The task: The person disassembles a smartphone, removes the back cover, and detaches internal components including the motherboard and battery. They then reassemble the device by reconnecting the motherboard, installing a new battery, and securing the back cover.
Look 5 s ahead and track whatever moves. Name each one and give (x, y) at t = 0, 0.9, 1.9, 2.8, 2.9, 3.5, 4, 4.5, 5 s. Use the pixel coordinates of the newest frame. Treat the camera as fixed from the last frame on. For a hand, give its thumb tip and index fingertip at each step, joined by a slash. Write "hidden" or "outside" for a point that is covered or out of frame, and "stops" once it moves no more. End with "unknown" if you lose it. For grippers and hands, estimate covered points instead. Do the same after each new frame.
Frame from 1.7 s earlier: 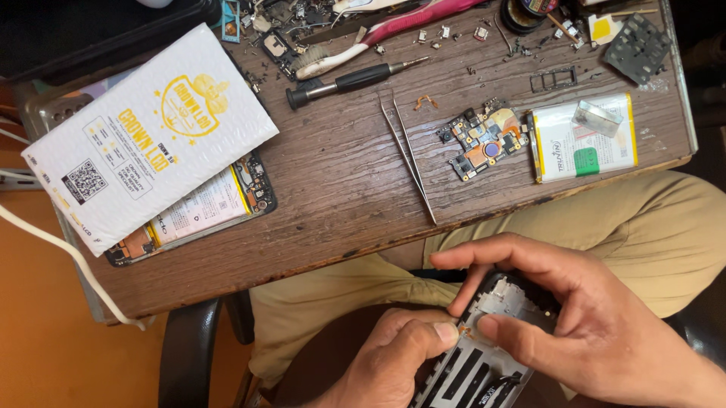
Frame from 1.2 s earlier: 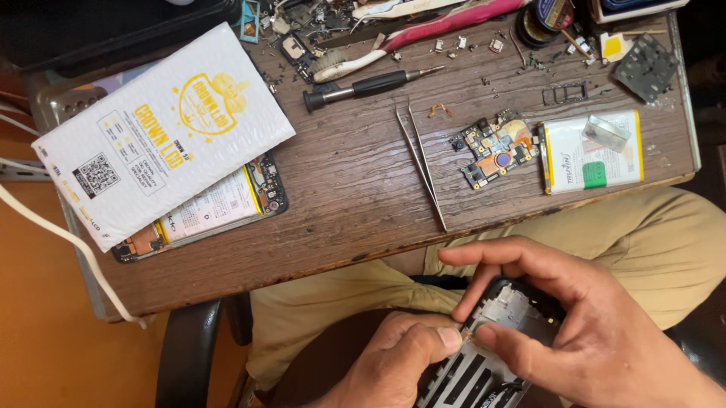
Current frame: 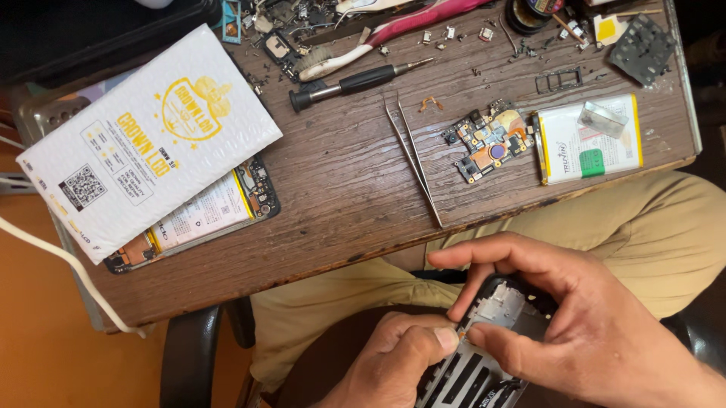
smartphone frame with silver interior: (482, 363) (484, 361) (483, 366) (439, 311) (415, 287) (382, 254) stops
phone motherboard: (488, 141) (488, 141) (488, 141) (488, 141) (488, 141) (506, 142) (527, 112) (378, 150) (432, 302)
left hand: (442, 338)/(438, 368) (444, 336)/(445, 370) (445, 334)/(448, 371) (385, 257)/(425, 260) (359, 240)/(408, 238) (321, 211)/(377, 208) (320, 209)/(379, 205) (325, 211)/(372, 210) (331, 213)/(374, 213)
right hand: (476, 342)/(442, 259) (483, 348)/(448, 260) (481, 349)/(440, 265) (543, 155)/(563, 58) (529, 169)/(527, 69) (556, 146)/(548, 104) (578, 124)/(577, 92) (465, 139)/(458, 118) (510, 243)/(516, 259)

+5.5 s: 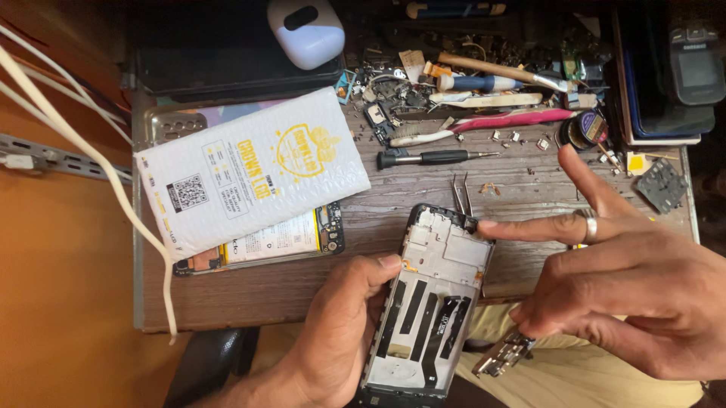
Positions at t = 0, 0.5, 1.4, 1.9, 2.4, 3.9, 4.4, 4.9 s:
phone motherboard: (507, 350) (516, 352) (519, 343) (507, 357) (505, 355) (651, 258) (460, 228) (451, 243)
right hand: (550, 322)/(546, 340) (569, 327)/(553, 340) (567, 312)/(555, 327) (556, 324)/(540, 350) (553, 341)/(535, 341) (653, 256)/(644, 251) (503, 232)/(497, 211) (499, 241)/(496, 223)

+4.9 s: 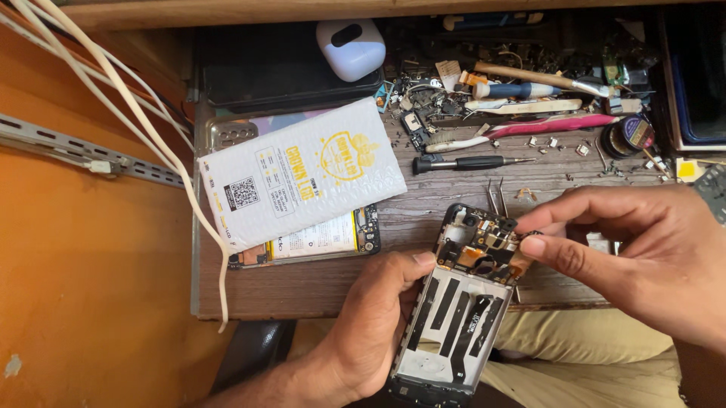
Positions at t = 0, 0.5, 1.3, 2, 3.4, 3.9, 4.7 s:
smartphone frame with silver interior: (456, 308) (454, 310) (457, 315) (448, 318) (442, 319) (444, 319) (457, 317)
phone motherboard: (485, 245) (481, 247) (475, 256) (461, 252) (456, 255) (459, 256) (475, 257)
curved metal tweezers: (499, 206) (499, 206) (499, 206) (545, 231) (625, 287) (648, 298) (678, 278)
left hand: (421, 262)/(453, 277) (420, 256)/(456, 269) (448, 277)/(469, 275) (436, 270)/(451, 259) (431, 275)/(442, 267) (433, 277)/(445, 270) (451, 282)/(470, 279)
right hand: (534, 246)/(532, 228) (517, 263)/(518, 227) (539, 271)/(547, 211) (532, 236)/(550, 225) (619, 315)/(620, 272) (618, 307)/(627, 277) (598, 295)/(625, 255)

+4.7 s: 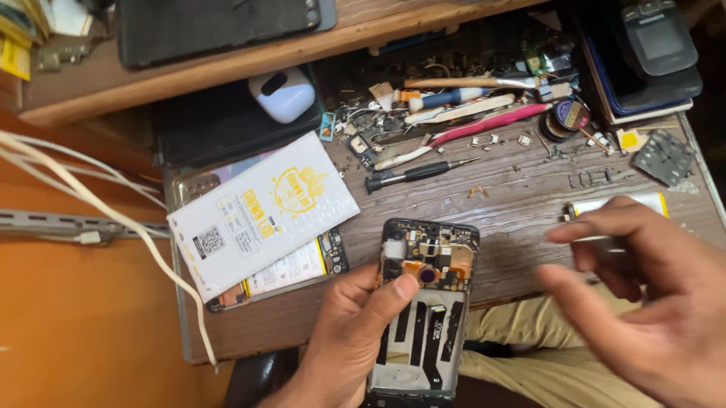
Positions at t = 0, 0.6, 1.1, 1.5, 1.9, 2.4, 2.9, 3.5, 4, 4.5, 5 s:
smartphone frame with silver interior: (422, 317) (422, 310) (431, 306) (427, 308) (428, 306) (422, 305) (422, 306) (425, 309) (429, 310) (435, 311) (438, 307)
phone motherboard: (431, 257) (435, 256) (439, 252) (441, 254) (442, 253) (434, 251) (435, 252) (439, 255) (442, 256) (447, 256) (450, 251)
curved metal tweezers: (607, 246) (497, 253) (511, 255) (518, 273) (530, 268) (505, 267) (508, 267) (521, 267) (527, 274) (539, 280) (562, 229)
left hand: (410, 284)/(432, 279) (420, 283)/(444, 290) (415, 282)/(440, 294) (407, 270)/(441, 271) (405, 271)/(439, 272) (402, 268)/(438, 269) (404, 270)/(438, 270) (404, 273)/(439, 269) (404, 275)/(440, 280) (409, 282)/(438, 293) (396, 271)/(437, 271)
right hand: (549, 274)/(565, 232) (466, 288)/(454, 214) (480, 282)/(470, 212) (477, 282)/(475, 213) (483, 281)/(484, 212) (464, 285)/(468, 218) (461, 284)/(470, 221) (479, 284)/(482, 220) (491, 288)/(486, 223) (501, 292)/(496, 229) (512, 261)/(515, 216)

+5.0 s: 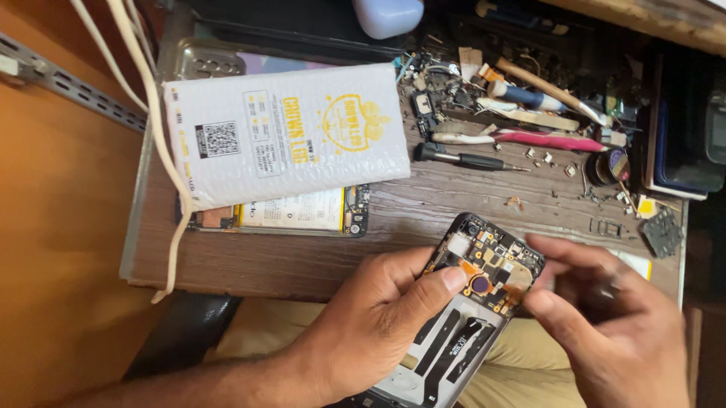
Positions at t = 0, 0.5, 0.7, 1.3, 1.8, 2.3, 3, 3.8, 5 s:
smartphone frame with silver interior: (453, 320) (479, 317) (491, 316) (467, 331) (453, 331) (454, 355) (469, 369) (480, 311) (455, 305)
phone motherboard: (489, 267) (506, 264) (513, 261) (497, 291) (480, 288) (461, 305) (452, 320) (431, 263) (426, 264)
curved metal tweezers: (599, 288) (586, 267) (589, 259) (591, 291) (571, 283) (535, 283) (535, 301) (564, 247) (541, 237)
left hand: (459, 277)/(489, 289) (413, 241)/(494, 272) (404, 230)/(503, 275) (471, 319)/(490, 311) (468, 305)/(477, 297) (474, 310)/(469, 289) (475, 346)/(461, 335) (444, 269)/(441, 267) (436, 264)/(428, 265)
right hand: (532, 297)/(546, 254) (539, 281)/(529, 265) (545, 276)/(525, 264) (525, 314)/(527, 290) (507, 299)/(508, 282) (494, 310)/(495, 296) (490, 339)/(494, 315) (551, 265)/(575, 244) (472, 307)/(458, 279)

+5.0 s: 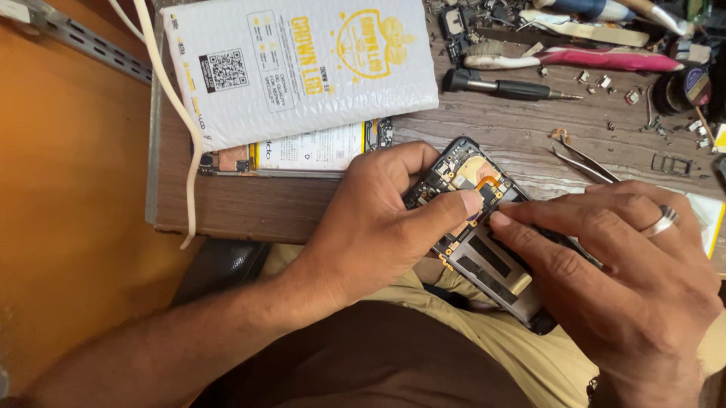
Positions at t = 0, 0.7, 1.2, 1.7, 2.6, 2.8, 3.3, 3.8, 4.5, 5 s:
smartphone frame with silver interior: (497, 240) (494, 238) (489, 242) (488, 243) (506, 241) (512, 246) (519, 252) (517, 256) (515, 269) (510, 272)
phone motherboard: (464, 197) (465, 193) (461, 196) (461, 198) (470, 212) (479, 216) (501, 234) (497, 241) (482, 234) (490, 241)
left hand: (476, 195)/(466, 201) (470, 192)/(467, 199) (472, 193)/(468, 204) (472, 196)/(461, 210) (486, 211)/(482, 217) (494, 224)/(475, 224) (510, 246)/(493, 250) (507, 247)/(499, 249) (497, 236)/(474, 248) (499, 251)/(482, 258)
right hand: (516, 244)/(501, 212) (530, 273)/(490, 208) (519, 257)/(495, 211) (522, 256)/(497, 213) (504, 245)/(511, 200) (501, 261)/(505, 228) (516, 280)/(500, 247) (511, 288)/(503, 263) (506, 290)/(491, 252) (511, 288)/(497, 263)

